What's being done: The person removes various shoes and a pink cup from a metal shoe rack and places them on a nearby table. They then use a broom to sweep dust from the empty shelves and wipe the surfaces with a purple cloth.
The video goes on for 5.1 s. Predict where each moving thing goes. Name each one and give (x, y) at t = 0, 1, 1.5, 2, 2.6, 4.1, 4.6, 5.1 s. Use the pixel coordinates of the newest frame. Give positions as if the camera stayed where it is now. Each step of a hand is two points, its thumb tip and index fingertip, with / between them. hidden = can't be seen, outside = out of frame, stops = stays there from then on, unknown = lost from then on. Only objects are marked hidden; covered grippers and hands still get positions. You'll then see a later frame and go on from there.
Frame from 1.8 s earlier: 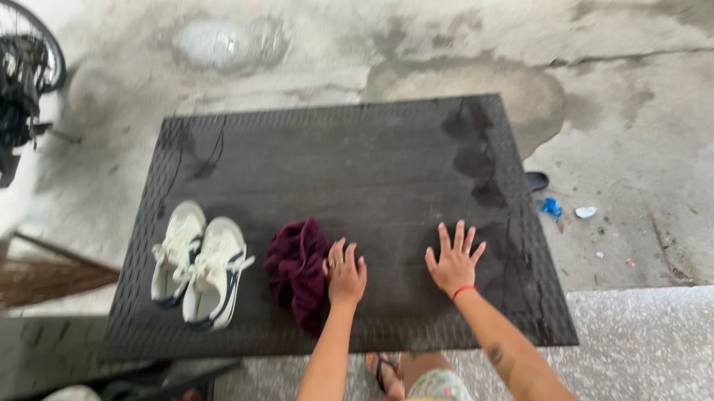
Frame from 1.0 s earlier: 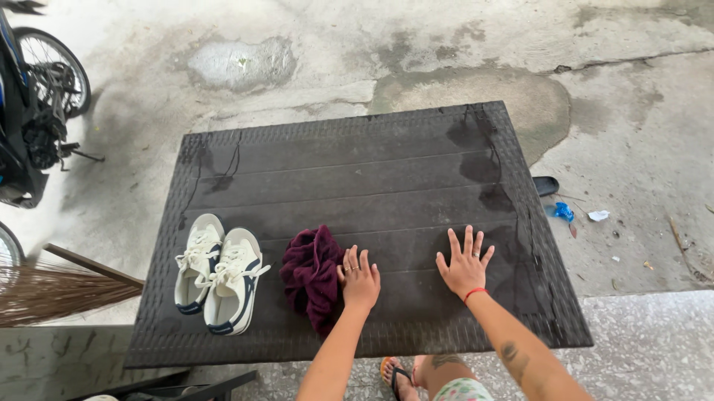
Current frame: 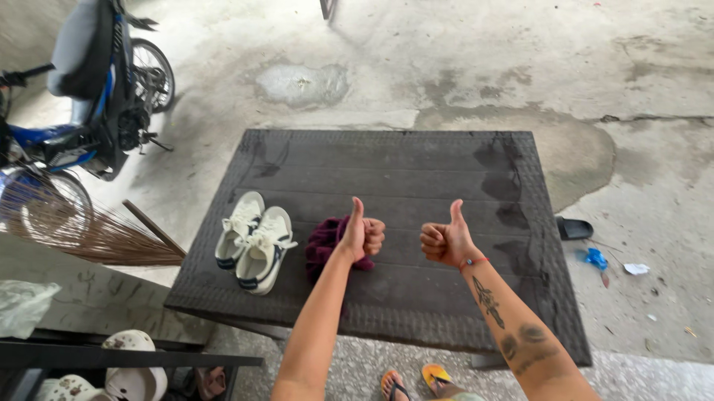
left hand: (351, 195)/(362, 229) (281, 210)/(307, 239) (196, 321)/(243, 333) outside unknown
right hand: (463, 195)/(445, 233) (385, 170)/(384, 219) (269, 226)/(296, 275) (109, 385)/outside outside outside outside outside

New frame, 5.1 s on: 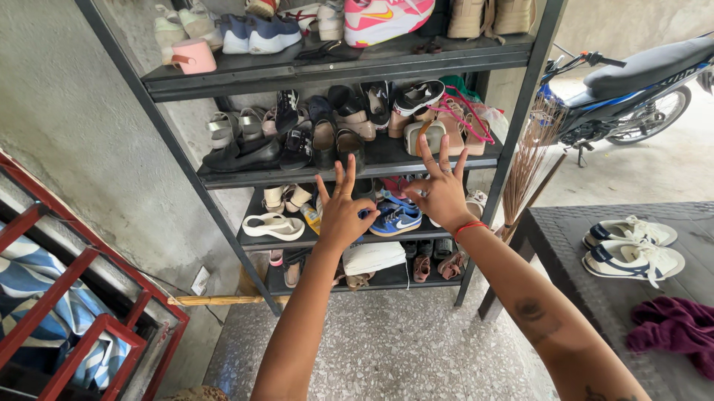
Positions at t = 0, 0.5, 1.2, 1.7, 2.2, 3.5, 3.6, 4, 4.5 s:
purple cloth: (675, 326) (675, 326) (675, 326) (675, 326) (660, 328) (577, 205) (578, 200) (603, 205) (609, 211)
left hand: (377, 215)/(370, 215) (372, 220)/(369, 207) (417, 217)/(404, 221) (495, 243)/(486, 239) (514, 296)/(509, 284) (551, 233)/(550, 223) (553, 217)/(553, 208) (581, 201)/(592, 192) (564, 274)/(552, 225)
right hand: (410, 195)/(408, 192) (402, 203)/(401, 199) (440, 227)/(453, 199) (533, 270)/(554, 251) (602, 328)/(638, 317) (568, 219)/(580, 199) (565, 233)/(582, 203) (579, 247)/(579, 245) (592, 227)/(594, 210)

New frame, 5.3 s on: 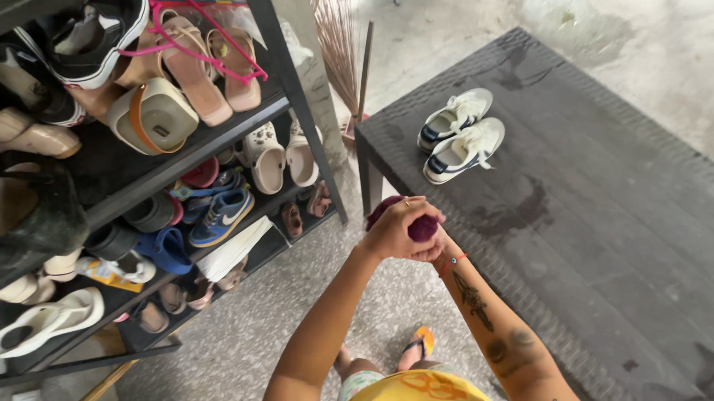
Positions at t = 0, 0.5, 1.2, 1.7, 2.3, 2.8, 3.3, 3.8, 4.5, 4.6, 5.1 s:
purple cloth: (406, 221) (379, 199) (390, 196) (383, 204) (376, 211) (389, 227) (381, 194) hidden hidden hidden (369, 216)
left hand: (436, 241)/(432, 219) (353, 173)/(366, 186) (416, 184)/(405, 192) (405, 194)/(394, 202) (395, 171)/(389, 183) (431, 191)/(415, 210) (346, 165)/(354, 188) (405, 214)/(390, 225) (400, 226)/(392, 241) (401, 227)/(393, 244) (382, 195)/(388, 210)
right hand: (414, 208)/(390, 212) (372, 198)/(383, 195) (355, 233)/(350, 234) (361, 233)/(358, 229) (351, 238)/(342, 223) (413, 201)/(373, 214) (386, 181)/(392, 185) (355, 276)/(354, 272) (352, 282)/(356, 279) (353, 283)/(357, 280) (380, 220)/(385, 216)

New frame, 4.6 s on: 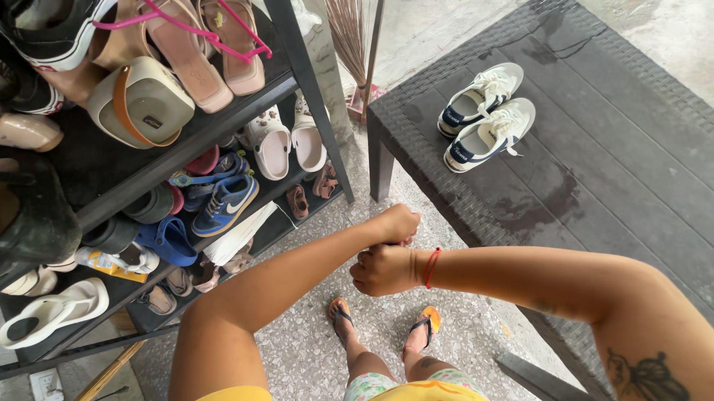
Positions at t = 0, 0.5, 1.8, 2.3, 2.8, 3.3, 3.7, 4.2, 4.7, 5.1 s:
purple cloth: hidden (391, 214) (429, 112) stops
left hand: (420, 216)/(411, 234) (400, 183)/(407, 199) (378, 142)/(373, 129) outside unknown
right hand: (372, 280)/(376, 277) (402, 215)/(408, 211) (383, 175)/(380, 160) outside outside outside unknown

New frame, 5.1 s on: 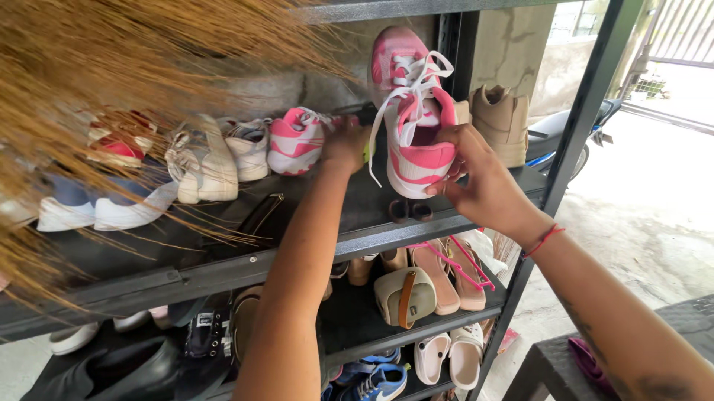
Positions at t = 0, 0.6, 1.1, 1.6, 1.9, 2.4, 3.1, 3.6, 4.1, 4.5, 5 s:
pink and white sneaker: (415, 111) (415, 108) (425, 107) (420, 104) (410, 118) (449, 138) outside outside outside outside outside
pink and white sneaker: (303, 139) (303, 139) (327, 128) (324, 130) (325, 130) (345, 135) outside outside outside outside outside
yellow perforated ball: (367, 150) (300, 94) (309, 96) (307, 101) (302, 104) (314, 102) outside outside outside outside outside
left hand: (370, 154)/(371, 122) (317, 117)/(321, 83) (326, 124)/(314, 85) (327, 131)/(309, 85) (322, 142)/(294, 82) (316, 147)/(296, 60) (610, 355)/(627, 294) outside outside outside outside
right hand: (428, 188)/(432, 133) (420, 184)/(433, 141) (429, 190)/(444, 146) (443, 194)/(453, 147) (423, 196)/(433, 146) (443, 210)/(451, 163) outside outside outside outside outside

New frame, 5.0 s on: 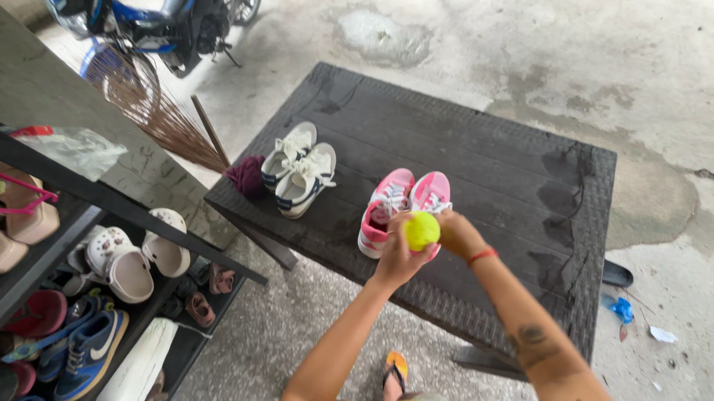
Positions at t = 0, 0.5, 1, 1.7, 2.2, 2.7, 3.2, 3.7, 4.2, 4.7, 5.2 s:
pink and white sneaker: (431, 203) (439, 214) (436, 216) (426, 212) (392, 204) (379, 203) (253, 235) hidden hidden hidden hidden
pink and white sneaker: (386, 209) (386, 209) (386, 209) (381, 206) (348, 198) (338, 191) (213, 227) hidden hidden hidden hidden
yellow perforated ball: (421, 231) (429, 228) (422, 227) (413, 225) (382, 211) (375, 209) (246, 240) hidden hidden hidden hidden
left hand: (433, 244)/(410, 214) (429, 249)/(426, 211) (432, 250)/(441, 200) (389, 252)/(388, 221) (339, 228)/(344, 219) (344, 226)/(337, 202) (111, 214)/(62, 165) outside outside outside outside
right hand: (435, 231)/(431, 227) (434, 214)/(432, 216) (440, 222)/(440, 223) (407, 247)/(424, 229) (392, 218)/(406, 214) (382, 223)/(388, 207) (138, 178)/(87, 132) outside outside outside outside

